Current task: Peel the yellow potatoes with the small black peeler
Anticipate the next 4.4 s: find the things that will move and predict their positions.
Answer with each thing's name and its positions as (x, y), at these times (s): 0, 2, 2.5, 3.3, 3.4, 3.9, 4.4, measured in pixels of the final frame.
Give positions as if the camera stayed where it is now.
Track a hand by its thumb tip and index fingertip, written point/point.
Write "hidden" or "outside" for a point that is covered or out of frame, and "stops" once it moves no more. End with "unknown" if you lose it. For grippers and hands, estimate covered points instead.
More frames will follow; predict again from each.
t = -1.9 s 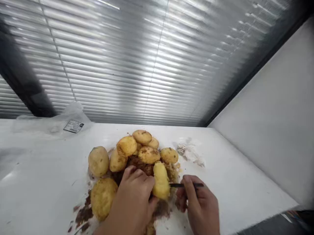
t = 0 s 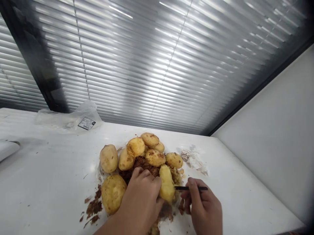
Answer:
small black peeler: (191, 188) (193, 156) (193, 156) (179, 176) (179, 173) (183, 185) (186, 188)
pale yellow peeled oblong potato: (166, 183) hidden (182, 173) (169, 185) (168, 185) (170, 183) (169, 182)
right hand: (187, 178)/(183, 188) (192, 149)/(187, 159) (194, 147)/(188, 157) (174, 171)/(177, 185) (175, 171)/(178, 185) (176, 180)/(177, 194) (183, 180)/(177, 195)

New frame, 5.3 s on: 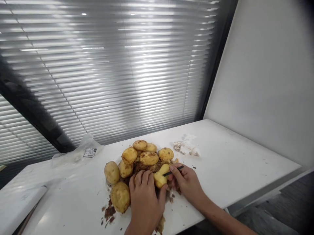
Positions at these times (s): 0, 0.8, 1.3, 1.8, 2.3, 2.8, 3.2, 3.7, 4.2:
small black peeler: (173, 171) (172, 175) (176, 171) (175, 173) (177, 166) (177, 162) (180, 164) (179, 167) (181, 168)
right hand: (168, 166)/(171, 179) (170, 167)/(171, 178) (171, 169)/(172, 179) (172, 166)/(173, 177) (173, 162)/(173, 171) (172, 160)/(174, 168) (175, 162)/(176, 170) (176, 161)/(177, 169) (177, 163)/(176, 172)

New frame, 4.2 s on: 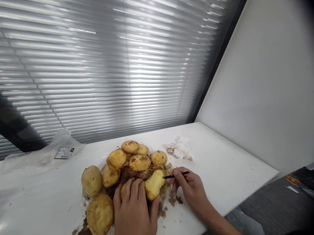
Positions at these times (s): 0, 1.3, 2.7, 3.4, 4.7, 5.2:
small black peeler: (176, 175) (169, 183) (169, 186) (166, 188) (172, 182) (175, 178)
pale yellow peeled oblong potato: (155, 185) (155, 184) (156, 184) (159, 188) stops
left hand: (152, 195)/(144, 182) (153, 194)/(145, 183) (155, 197)/(146, 183) (158, 203)/(152, 187) (157, 200)/(156, 187) (156, 200)/(154, 187)
right hand: (172, 170)/(170, 179) (163, 176)/(163, 190) (165, 181)/(165, 197) (161, 183)/(162, 199) (168, 176)/(166, 189) (170, 171)/(169, 182)

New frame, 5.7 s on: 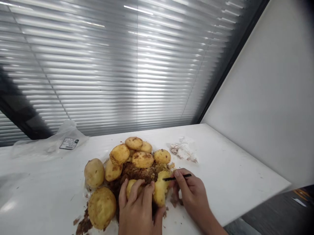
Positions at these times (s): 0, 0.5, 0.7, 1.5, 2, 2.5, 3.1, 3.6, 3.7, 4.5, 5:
right hand: (174, 171)/(171, 182) (173, 169)/(170, 180) (173, 171)/(169, 180) (173, 167)/(171, 179) (173, 170)/(170, 183) (176, 168)/(173, 179) (174, 169)/(171, 181) (173, 169)/(171, 181) (173, 169)/(171, 181) (169, 173)/(168, 189) (169, 171)/(169, 186)

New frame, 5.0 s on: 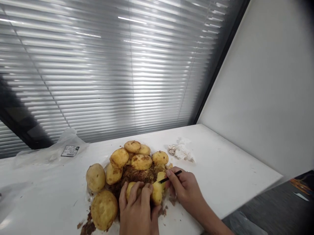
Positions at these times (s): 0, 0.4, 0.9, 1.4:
small black peeler: (170, 177) (177, 172) (179, 171) (190, 171)
right hand: (167, 170)/(168, 186) (171, 167)/(170, 178) (174, 167)/(173, 178) (188, 164)/(183, 171)

